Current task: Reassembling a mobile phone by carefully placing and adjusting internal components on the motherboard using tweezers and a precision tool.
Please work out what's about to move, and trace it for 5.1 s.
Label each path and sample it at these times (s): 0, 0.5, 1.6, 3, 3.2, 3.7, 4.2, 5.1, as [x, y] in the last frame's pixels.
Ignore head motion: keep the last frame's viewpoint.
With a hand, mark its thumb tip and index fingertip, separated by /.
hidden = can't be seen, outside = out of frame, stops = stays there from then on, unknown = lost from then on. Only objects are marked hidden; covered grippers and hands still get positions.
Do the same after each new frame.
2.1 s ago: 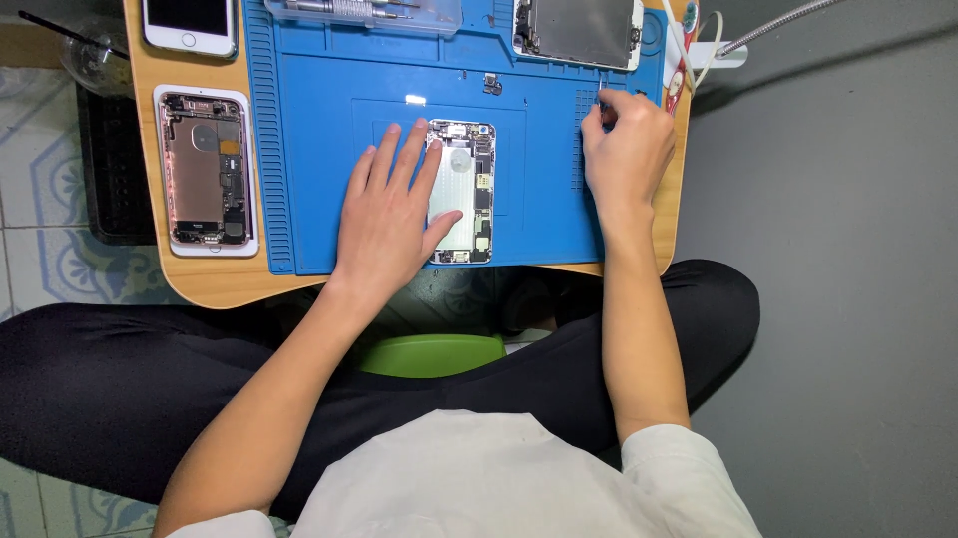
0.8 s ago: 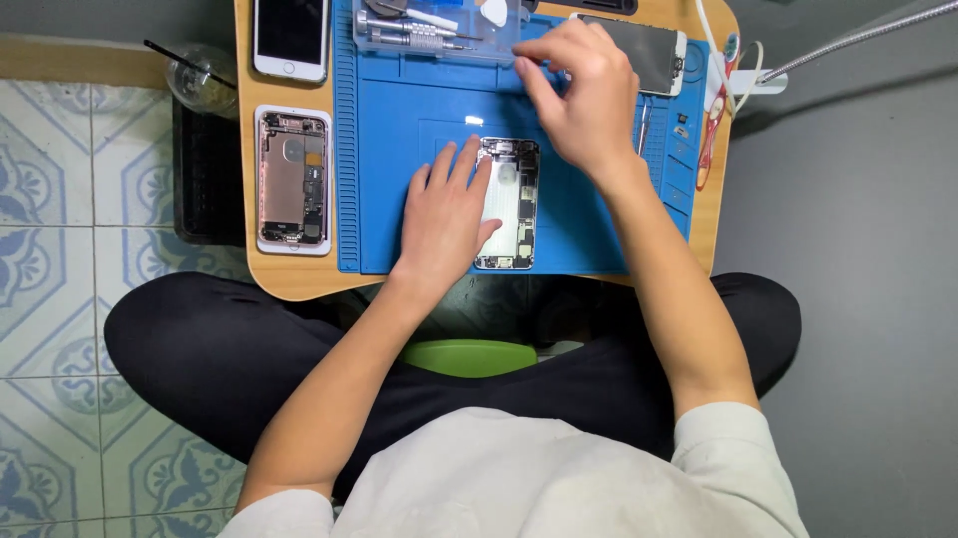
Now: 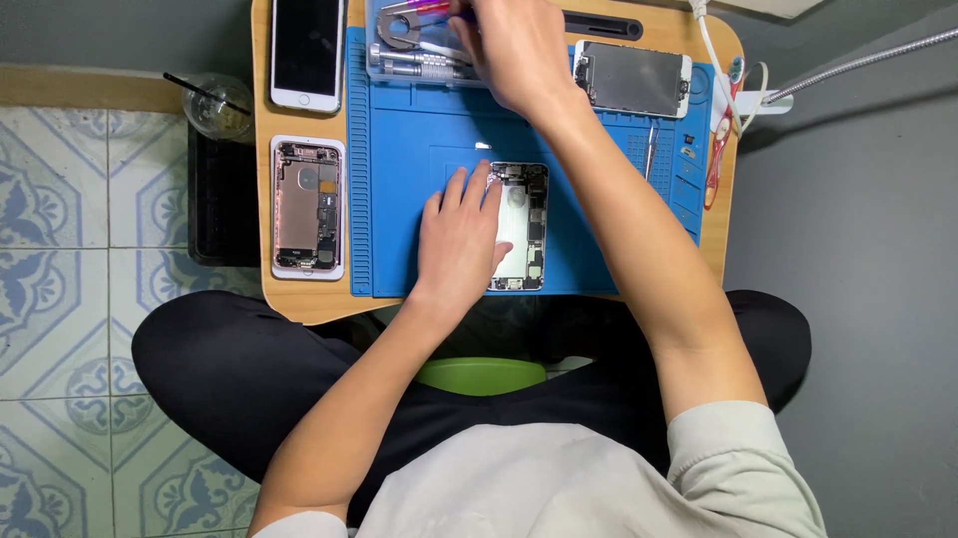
blue precision screwdriver: [454, 9] [608, 139] [523, 150] [504, 168] stops
right hand: [463, 18]/[466, 13] [586, 140]/[588, 128] [512, 153]/[531, 124] [506, 154]/[508, 146] [497, 159]/[503, 149] [506, 154]/[504, 143] stops

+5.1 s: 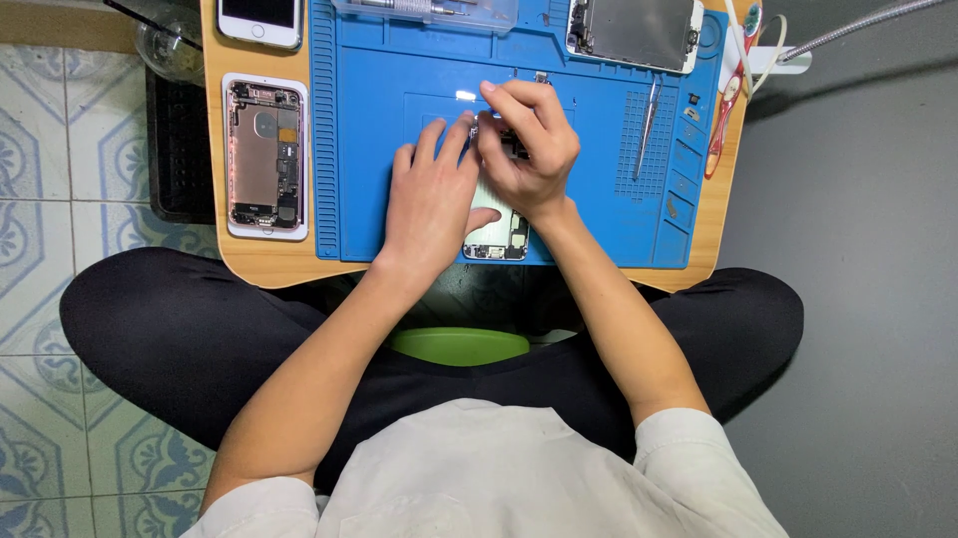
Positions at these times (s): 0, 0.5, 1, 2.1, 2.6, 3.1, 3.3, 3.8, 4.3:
blue precision screwdriver: [484, 112] [493, 101] [556, 90] [571, 104] [545, 7] outside outside stops
curved metal tweezers: [645, 130] [645, 130] [645, 130] [645, 130] [645, 130] [645, 130] [645, 130] [645, 130] [661, 105]
left hand: [495, 215]/[479, 136] [495, 215]/[480, 134] [499, 212]/[485, 142] [508, 145]/[509, 136] [527, 163]/[523, 164] [526, 167]/[519, 170] [527, 165]/[521, 164] [523, 156]/[531, 146] [514, 152]/[517, 143]
right hand: [494, 106]/[488, 86] [495, 104]/[494, 71] [552, 97]/[574, 55] [564, 106]/[593, 66] outside outside outside [655, 84]/[668, 109] [662, 89]/[673, 85]

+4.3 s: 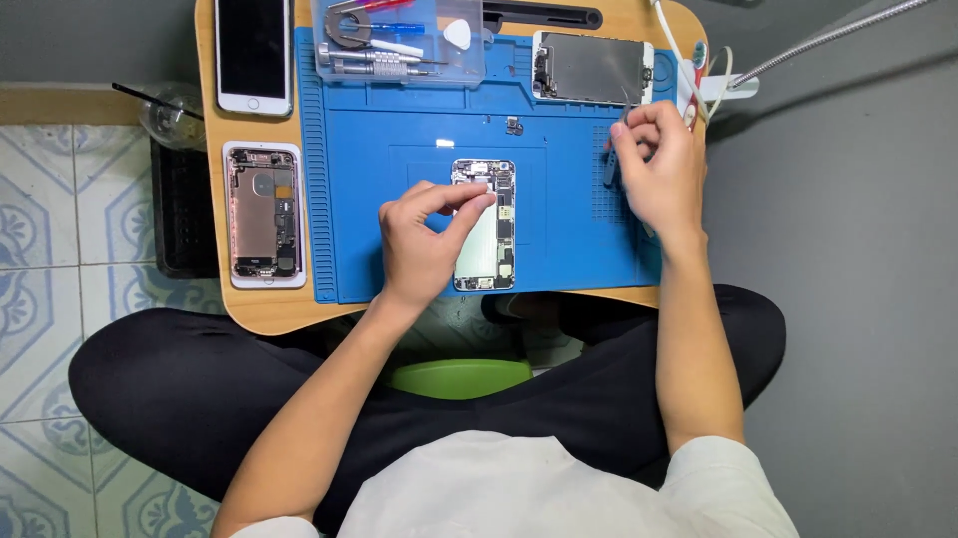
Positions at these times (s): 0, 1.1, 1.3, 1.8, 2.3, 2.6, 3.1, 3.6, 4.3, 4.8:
curved metal tweezers: [618, 142] [576, 208] [575, 210] [573, 212] [570, 208] [566, 207] [553, 176] [481, 120] [478, 121] [489, 127]
left hand: [487, 196]/[488, 188] [498, 200]/[500, 195] [497, 200]/[500, 196] [495, 202]/[499, 198] [496, 200]/[497, 194] [494, 199]/[493, 197] [473, 218]/[467, 187] [473, 245]/[458, 193] stops
right hand: [618, 128]/[628, 123] [528, 202]/[525, 200] [526, 205]/[522, 205] [523, 206]/[520, 209] [524, 198]/[519, 202] [520, 197]/[516, 201] [514, 165]/[510, 167] [462, 119]/[458, 118] stops

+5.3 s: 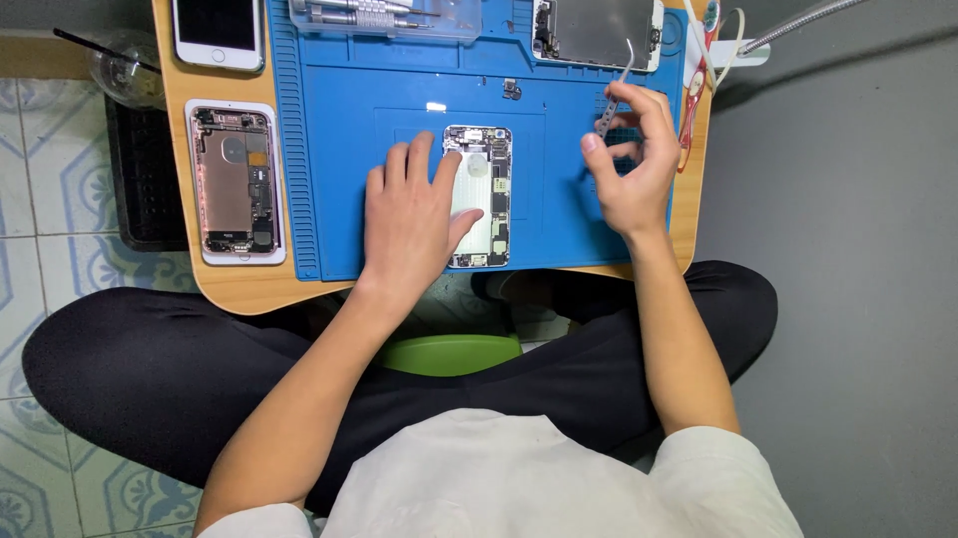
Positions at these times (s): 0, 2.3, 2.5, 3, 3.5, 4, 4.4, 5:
blue precision screwdriver: hidden hidden outside [568, 120] [527, 130] [479, 118] [472, 123] [471, 125]
curved metal tweezers: [611, 105] [614, 133] stops
right hand: [593, 128]/[603, 96] outside outside [558, 109]/[560, 99] [526, 129]/[532, 106] [468, 131]/[488, 101] [463, 134]/[480, 107] [463, 133]/[478, 110]

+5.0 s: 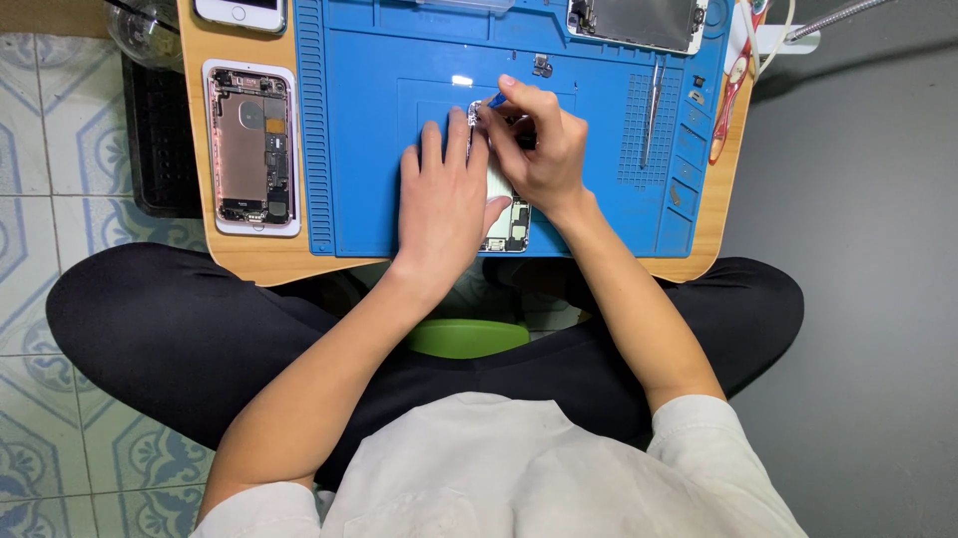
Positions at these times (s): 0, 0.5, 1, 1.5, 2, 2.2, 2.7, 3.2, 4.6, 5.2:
blue precision screwdriver: [495, 100] [486, 103] [487, 103] [481, 111] [487, 105] [482, 113] [477, 115] [492, 103] [516, 95] [568, 104]
left hand: [506, 198]/[474, 130] [507, 197]/[473, 134] [506, 197]/[474, 130] [501, 200]/[473, 129] [503, 200]/[475, 127] [503, 199]/[473, 130] [502, 199]/[474, 131] [506, 198]/[475, 126] [503, 200]/[475, 129] [516, 147]/[518, 140]
right hand: [486, 109]/[505, 84] [484, 103]/[490, 94] [491, 104]/[490, 88] [491, 110]/[484, 101] [494, 109]/[491, 92] [491, 109]/[487, 99] [493, 110]/[482, 95] [501, 105]/[500, 82] [519, 102]/[526, 74] [572, 104]/[596, 71]

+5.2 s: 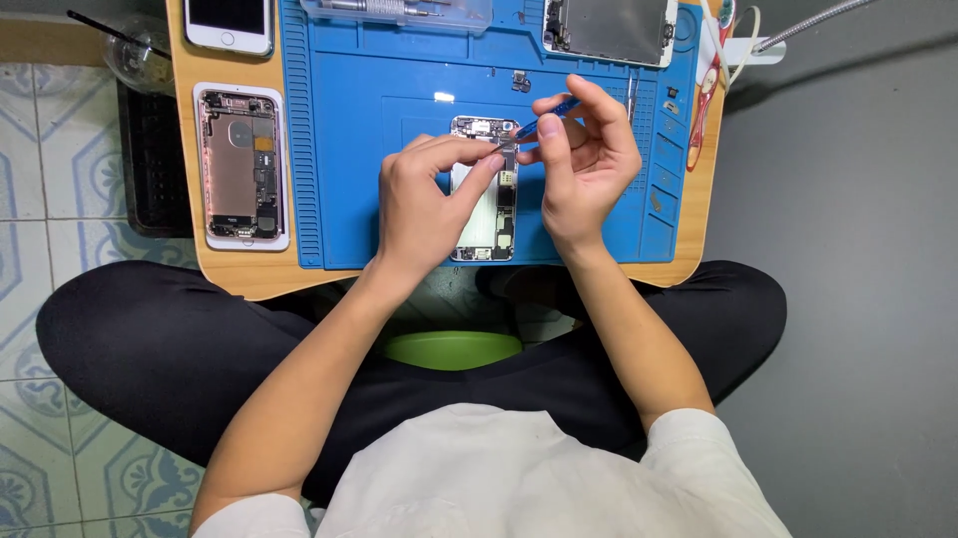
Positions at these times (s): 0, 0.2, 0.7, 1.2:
blue precision screwdriver: [545, 118] [552, 115] [528, 38] outside
left hand: [498, 160]/[499, 153] [498, 160]/[501, 151] [502, 162]/[499, 176] [490, 163]/[487, 178]
right hand: [548, 118]/[569, 86] [554, 116]/[576, 79] [547, 25]/[552, 33] outside

